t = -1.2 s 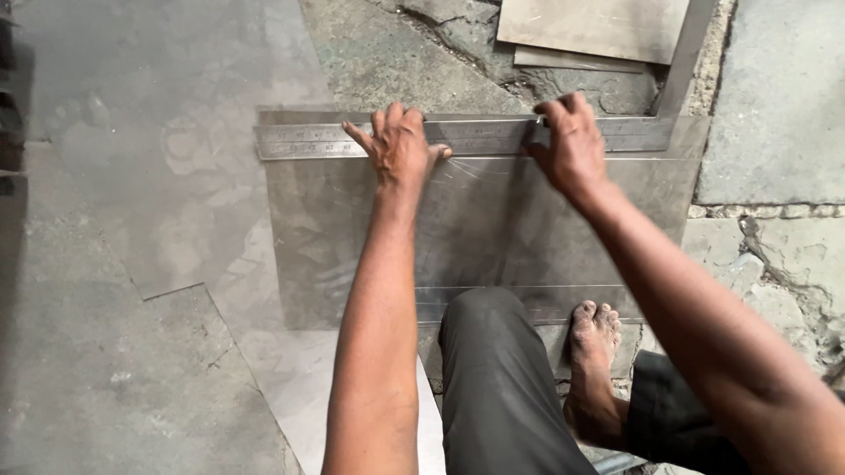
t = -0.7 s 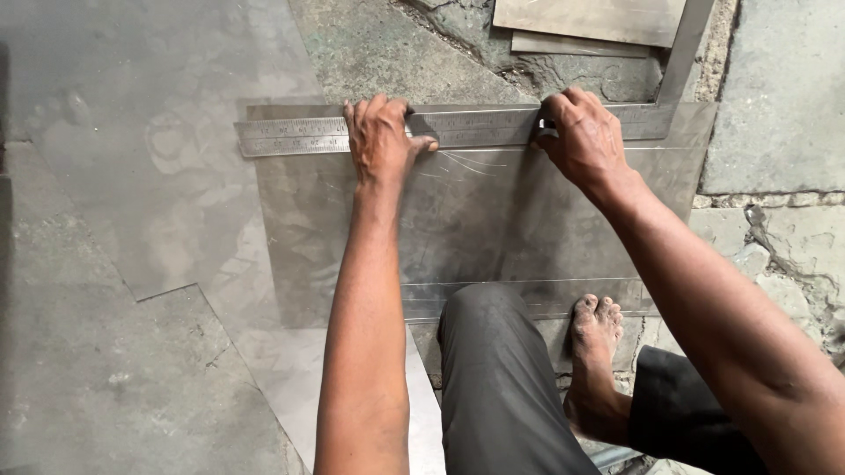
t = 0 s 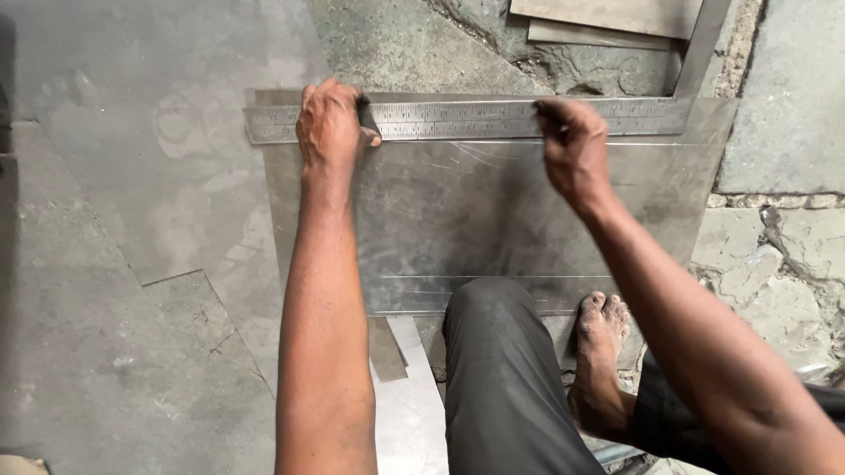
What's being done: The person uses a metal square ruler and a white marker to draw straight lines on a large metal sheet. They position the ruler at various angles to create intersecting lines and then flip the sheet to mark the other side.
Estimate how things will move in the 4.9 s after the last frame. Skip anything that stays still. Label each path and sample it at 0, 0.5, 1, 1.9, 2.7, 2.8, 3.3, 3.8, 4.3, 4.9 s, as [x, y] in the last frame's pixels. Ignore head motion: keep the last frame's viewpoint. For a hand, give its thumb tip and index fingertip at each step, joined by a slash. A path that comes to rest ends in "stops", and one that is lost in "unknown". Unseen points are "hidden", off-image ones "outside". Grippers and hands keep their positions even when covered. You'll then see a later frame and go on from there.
L-shaped metal square ruler: [491, 119] [487, 118] [482, 119] [479, 120] [482, 115] [482, 118] [481, 120] [480, 117] [515, 131] [509, 178]
small white marker: [488, 134] [440, 147] [433, 145] [419, 147] [432, 144] [433, 144] [425, 171] [419, 141] [507, 217] [535, 190]
left hand: [375, 138]/[358, 101] [368, 118]/[358, 101] [371, 125]/[357, 107] [364, 115]/[357, 105] [363, 116]/[356, 109] [356, 108]/[356, 105] [365, 127]/[357, 105] [364, 128]/[358, 104] [388, 167]/[366, 133] [423, 244]/[380, 229]
right hand: [538, 125]/[531, 106] [449, 155]/[446, 146] [440, 151]/[437, 146] [429, 151]/[424, 148] [441, 150]/[436, 142] [444, 150]/[437, 144] [432, 184]/[431, 188] [434, 150]/[426, 145] [502, 222]/[512, 195] [545, 214]/[572, 187]

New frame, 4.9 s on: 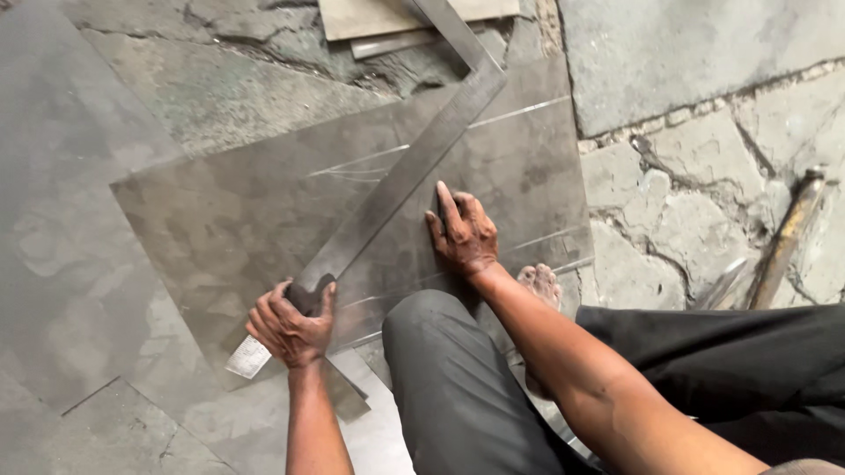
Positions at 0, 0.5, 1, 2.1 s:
L-shaped metal square ruler: [391, 194] [353, 144] [371, 150] [443, 167]
small white marker: [410, 197] [421, 168] hidden [575, 149]
large dark metal sheet with white lines: [383, 211] [343, 175] [324, 183] [324, 183]
left hand: [333, 283]/[287, 284] [319, 249]/[274, 257] [329, 254]/[283, 258] [350, 236]/[315, 209]
right hand: [430, 214]/[441, 183] [413, 166]/[405, 133] [732, 213]/[715, 181] [574, 152]/[571, 147]

